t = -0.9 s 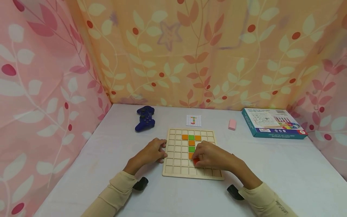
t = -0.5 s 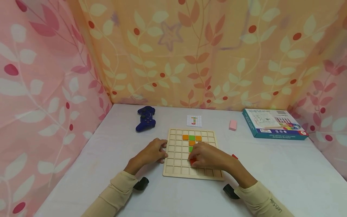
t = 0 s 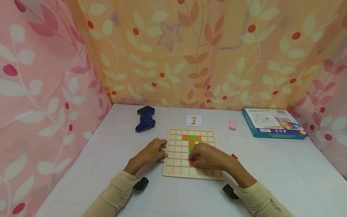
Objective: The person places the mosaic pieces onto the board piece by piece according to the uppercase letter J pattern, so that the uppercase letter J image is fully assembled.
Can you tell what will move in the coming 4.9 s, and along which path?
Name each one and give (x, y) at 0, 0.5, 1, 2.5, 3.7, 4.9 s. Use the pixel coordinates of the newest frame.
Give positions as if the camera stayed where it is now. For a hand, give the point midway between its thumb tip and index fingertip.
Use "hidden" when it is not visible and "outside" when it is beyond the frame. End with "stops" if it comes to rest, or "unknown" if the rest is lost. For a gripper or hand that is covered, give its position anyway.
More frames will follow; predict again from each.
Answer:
red quarter-circle mosaic piece: (234, 157) (234, 157) (234, 157) (234, 157) (222, 155) (185, 161)
right hand: (190, 164) (190, 163) (191, 165) (230, 159) (221, 157) (184, 163)

